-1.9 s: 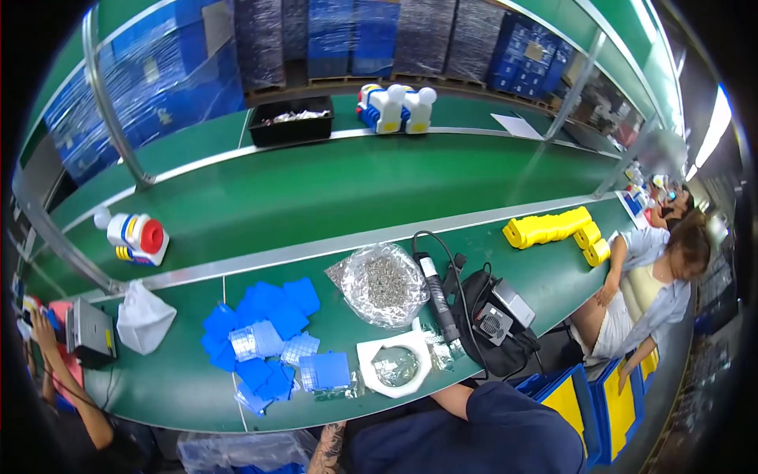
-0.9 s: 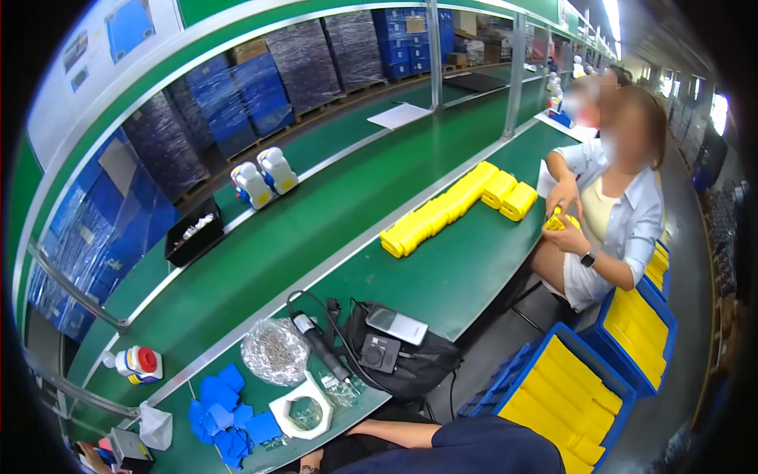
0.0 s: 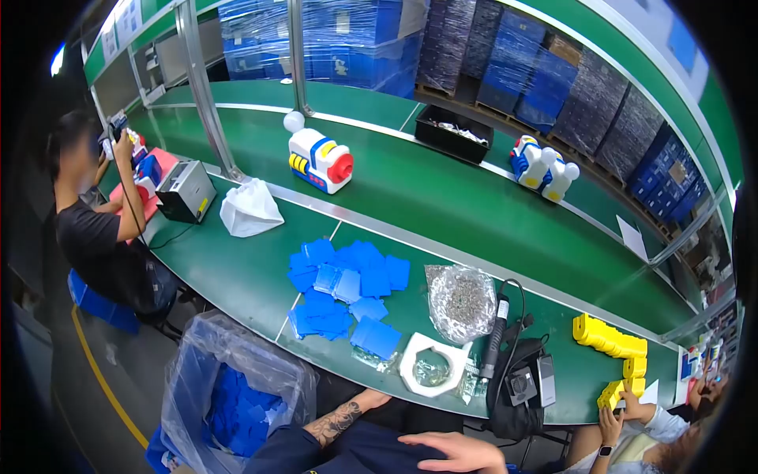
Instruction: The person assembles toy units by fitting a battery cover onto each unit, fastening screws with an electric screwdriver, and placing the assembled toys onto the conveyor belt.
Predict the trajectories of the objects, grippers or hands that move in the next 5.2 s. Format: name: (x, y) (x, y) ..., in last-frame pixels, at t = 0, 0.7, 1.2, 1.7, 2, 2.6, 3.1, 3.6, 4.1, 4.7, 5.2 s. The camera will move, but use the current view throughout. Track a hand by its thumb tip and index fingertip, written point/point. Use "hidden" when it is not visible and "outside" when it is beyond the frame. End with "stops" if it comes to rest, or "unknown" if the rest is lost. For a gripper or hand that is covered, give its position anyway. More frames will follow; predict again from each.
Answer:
white and blue toy train: (319, 160) (329, 159) (382, 204) (471, 345) (486, 371) (478, 351) (456, 388) (467, 386) (475, 383) (473, 383) (466, 387)
blue battery cover: hidden hidden hidden hidden hidden hidden (393, 339) (393, 339) (393, 339) (410, 311) (365, 311)
left hand: (399, 379)/(403, 381) (373, 338)/(373, 341) (406, 415)/(413, 410) (397, 371)/(389, 343) (420, 423)/(418, 297) (417, 361)/(429, 318) (466, 359)/(463, 331) (454, 346)/(453, 325) (381, 347)/(384, 320) (413, 315)/(409, 290) (429, 414)/(430, 366)
right hand: (423, 467)/(406, 439) (338, 173)/(359, 143) (393, 208)/(419, 186) (519, 348)/(492, 338) (543, 348)/(501, 345) (537, 321)/(491, 302) (488, 347)/(471, 335) (470, 372)/(485, 343) (476, 368)/(487, 342) (486, 349)/(478, 336) (493, 390)/(481, 372)

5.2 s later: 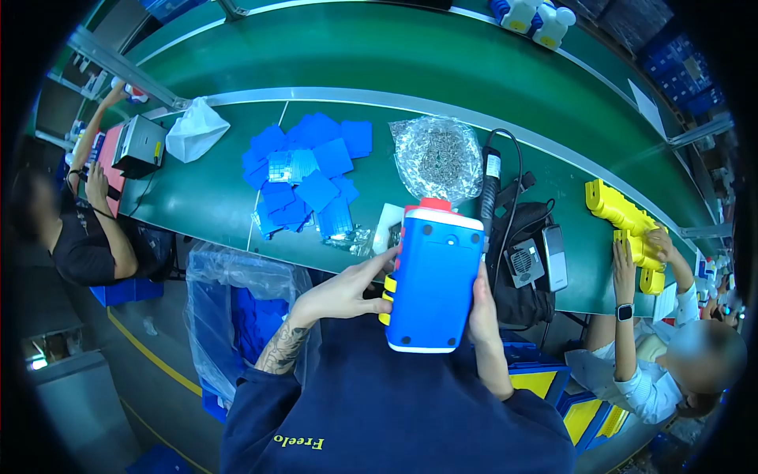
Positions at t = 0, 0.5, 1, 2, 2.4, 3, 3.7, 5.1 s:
white and blue toy train: (434, 278) (527, 250) (481, 204) (396, 226) (446, 63) (461, 61) (589, 119) (589, 119)
left hand: (397, 311)/(399, 247) (387, 268)/(414, 216) (372, 235)/(417, 212) (388, 269)/(368, 186) (324, 224)/(295, 176) (317, 234)/(306, 206) (364, 233)/(369, 230) (388, 232)/(392, 231)
right hand: (480, 276)/(468, 249) (547, 277)/(508, 239) (533, 280)/(512, 212) (428, 257)/(412, 172) (443, 79)/(441, 19) (457, 62)/(462, 40) (575, 273)/(598, 233) (617, 298)/(641, 275)

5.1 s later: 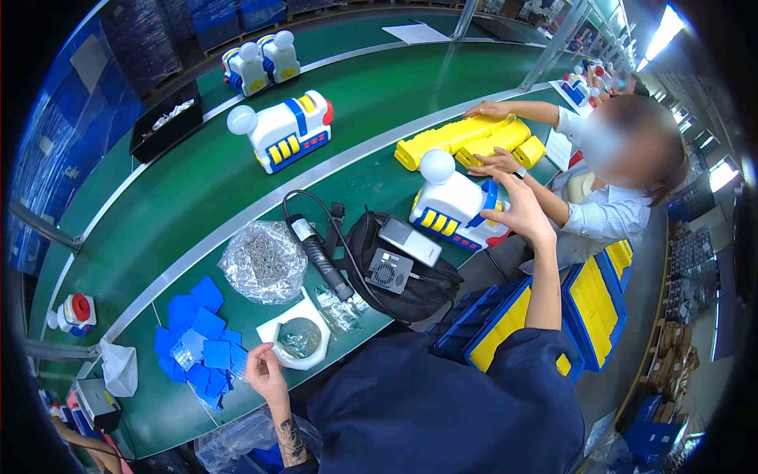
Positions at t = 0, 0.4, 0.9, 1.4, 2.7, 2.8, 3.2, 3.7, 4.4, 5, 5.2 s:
white and blue toy train: (459, 210) (459, 210) (444, 216) (263, 293) (120, 420) (120, 420) hidden hidden hidden hidden hidden
white and blue toy train: (75, 315) (75, 315) (75, 315) (75, 315) (75, 315) (75, 315) (75, 315) (75, 315) (123, 257) (140, 222) (135, 209)
left hand: (268, 349)/(270, 345) (270, 348)/(272, 344) (266, 350)/(268, 347) (260, 360)/(260, 354) outside outside/(244, 473) (242, 457)/(240, 454) (249, 418)/(248, 415) (247, 387)/(245, 385) (245, 390)/(244, 388) (241, 391)/(241, 391)
right hand: (487, 215)/(490, 176) (486, 204)/(490, 200) (469, 232)/(473, 184) (443, 213)/(480, 152) (125, 421)/(99, 398) (122, 406)/(102, 387) (155, 347)/(143, 324) (273, 364)/(236, 331) (101, 273)/(86, 251) (140, 246)/(104, 223) (146, 239)/(93, 233)

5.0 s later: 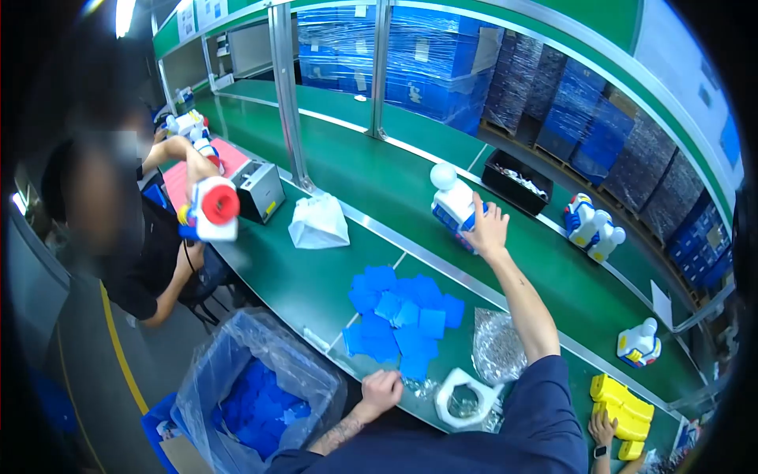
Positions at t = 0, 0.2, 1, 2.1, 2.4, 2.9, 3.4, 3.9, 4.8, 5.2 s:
white and blue toy train: (461, 212) (504, 233) (483, 405) (485, 421) (487, 416) (493, 414) (488, 418) stops
blue battery cover: hidden hidden hidden hidden hidden hidden hidden (418, 343) (445, 353) (458, 357)
left hand: (397, 378)/(399, 377) (398, 376)/(399, 377) (469, 355)/(474, 327) (494, 403)/(499, 360) (458, 371)/(458, 345) (424, 368)/(427, 352) (414, 375)/(422, 362) (420, 352)/(423, 347) (445, 358)/(446, 347) (455, 358)/(457, 342)
right hand: (467, 234)/(477, 192) (515, 260)/(527, 220) (497, 412)/(530, 408) (512, 410)/(532, 384) (516, 404)/(540, 378) (545, 397)/(545, 379) (540, 396)/(538, 382) (537, 393)/(535, 380) stops

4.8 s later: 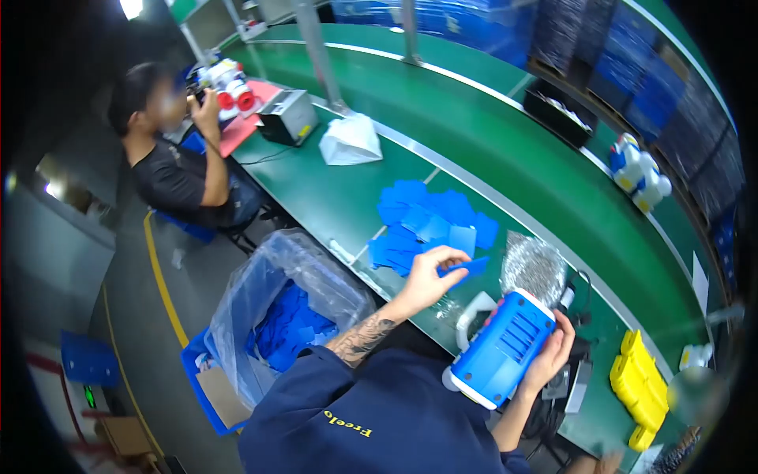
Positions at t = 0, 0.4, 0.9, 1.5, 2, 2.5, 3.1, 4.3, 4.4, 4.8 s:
blue battery cover: (467, 269) (478, 272) (520, 332) (515, 337) stops
black electric screwdriver: (568, 305) (568, 305) (568, 305) (568, 305) (568, 305) (568, 305) (568, 305) (608, 372) (611, 383) (618, 386)
left hand: (464, 272)/(465, 259) (472, 270)/(475, 252) (520, 324)/(539, 316) (520, 325)/(538, 316) (515, 332)/(543, 302) (518, 322)/(525, 281) (524, 277)/(531, 270) (523, 280)/(524, 274) (526, 284)/(527, 278) (527, 285)/(525, 281)
right hand: (560, 330)/(557, 315) (558, 327)/(556, 311) (557, 328)/(557, 312) (553, 326)/(553, 311) (549, 323)/(554, 309) (538, 324)/(544, 308) (567, 336)/(574, 323) (625, 359)/(618, 352) (639, 373)/(619, 362) (647, 389)/(628, 367)

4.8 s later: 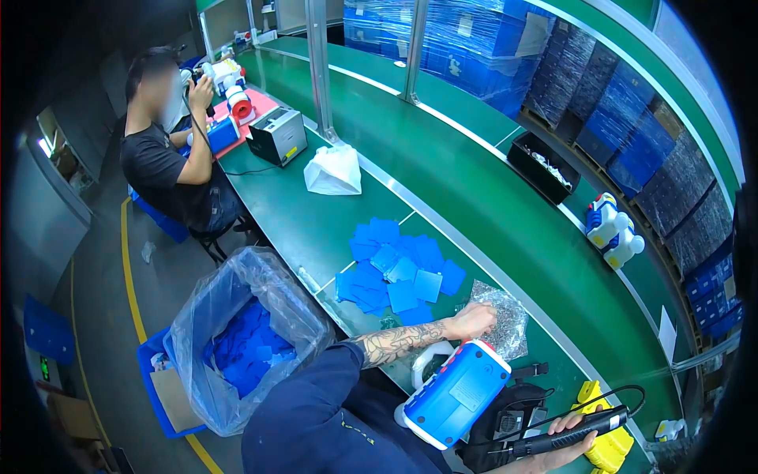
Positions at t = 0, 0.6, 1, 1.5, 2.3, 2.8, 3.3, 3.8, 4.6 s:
white and blue toy train: (456, 393) (456, 393) (456, 393) (456, 393) (455, 396) (455, 395) (452, 395) (455, 395) (436, 375)
blue battery cover: (467, 382) (467, 382) (467, 382) (467, 382) (467, 389) (467, 390) (464, 390) (467, 390) (446, 364)
black electric screwdriver: (568, 434) (593, 434) (599, 431) (596, 434) (606, 374) (605, 369) (602, 369) (597, 367) (612, 414)
left hand: (487, 333)/(485, 329) (497, 340)/(496, 328) (492, 376)/(499, 356) (489, 382)/(503, 361) (481, 387)/(510, 356) (484, 386)/(510, 351) (481, 386)/(507, 351) (484, 388)/(510, 350) (461, 364)/(471, 323)
right hand: (599, 436)/(581, 417) outside/(630, 438) outside/(617, 444) outside/(614, 440) (565, 363)/(578, 338) (553, 356)/(570, 337) (527, 360)/(561, 339) (528, 355)/(558, 335) (630, 424)/(637, 393)

